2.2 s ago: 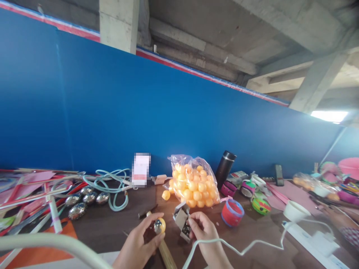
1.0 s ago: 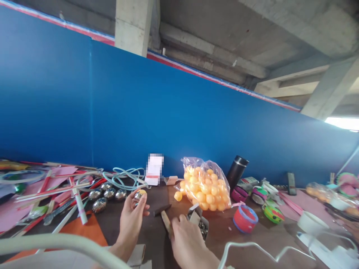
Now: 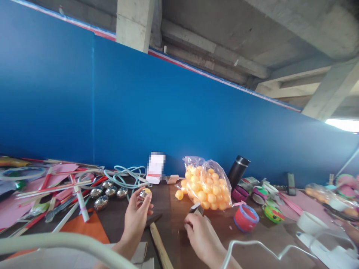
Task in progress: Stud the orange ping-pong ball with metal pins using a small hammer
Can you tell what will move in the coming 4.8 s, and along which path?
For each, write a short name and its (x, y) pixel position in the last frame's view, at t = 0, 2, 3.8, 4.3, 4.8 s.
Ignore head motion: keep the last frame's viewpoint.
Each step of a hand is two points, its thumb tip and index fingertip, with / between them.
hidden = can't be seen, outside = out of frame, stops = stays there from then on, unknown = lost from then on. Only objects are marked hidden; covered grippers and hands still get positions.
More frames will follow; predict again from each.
orange ping-pong ball studded with pins: (145, 195) (128, 186) hidden (177, 208) (178, 209)
left hand: (151, 193)/(146, 187) (135, 185)/(128, 180) unknown
right hand: (191, 223)/(187, 229) (154, 261)/(145, 262) unknown

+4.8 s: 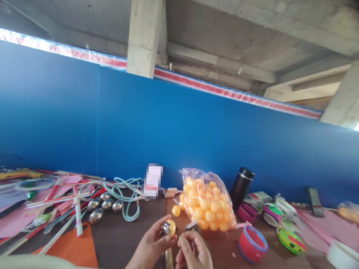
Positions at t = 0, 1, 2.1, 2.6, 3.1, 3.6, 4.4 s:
orange ping-pong ball studded with pins: (169, 228) (175, 234) (175, 237) stops
left hand: (171, 234)/(170, 217) (178, 246)/(177, 224) (176, 247)/(177, 227) (173, 248)/(176, 228) stops

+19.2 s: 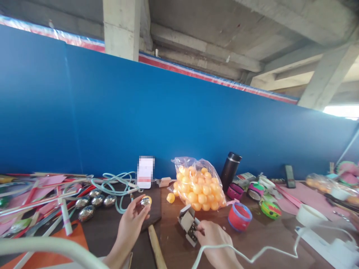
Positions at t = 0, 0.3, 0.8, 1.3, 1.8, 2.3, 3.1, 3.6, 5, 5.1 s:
orange ping-pong ball studded with pins: (146, 202) (147, 202) (147, 202) (147, 202) (148, 202) (148, 202) (148, 202) (149, 202) (169, 217) (168, 217)
left hand: (150, 204)/(146, 196) (150, 204)/(147, 196) (151, 204)/(147, 197) (151, 205)/(147, 197) (151, 205)/(147, 197) (151, 205)/(148, 197) (151, 206)/(148, 197) (152, 205)/(148, 197) (167, 217)/(170, 210) (167, 218)/(170, 211)
right hand: (203, 230)/(200, 235) (202, 229)/(200, 234) (201, 231)/(201, 235) (202, 230)/(200, 235) (201, 230)/(200, 234) (200, 231)/(198, 234) (199, 232)/(197, 236) (201, 221)/(201, 228) (177, 227)/(176, 230) (176, 227)/(175, 229)

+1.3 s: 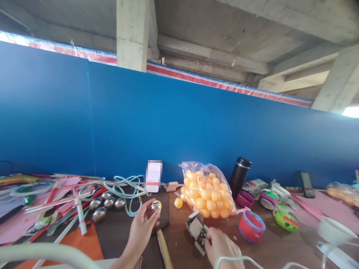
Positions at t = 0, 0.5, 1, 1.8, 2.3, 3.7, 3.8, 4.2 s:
orange ping-pong ball studded with pins: (156, 206) (156, 206) (156, 206) (157, 206) (157, 206) (177, 222) (177, 222) (178, 225)
left hand: (160, 209)/(156, 201) (159, 209)/(156, 201) (160, 209)/(156, 201) (160, 210)/(156, 201) (160, 209)/(157, 201) (176, 222)/(178, 215) (175, 223)/(178, 216) (176, 226)/(179, 220)
right hand: (211, 238)/(209, 243) (210, 238)/(209, 243) (209, 239)/(207, 243) (208, 240)/(206, 244) (210, 228)/(210, 236) (185, 232)/(185, 236) (185, 233)/(183, 234) (186, 230)/(183, 233)

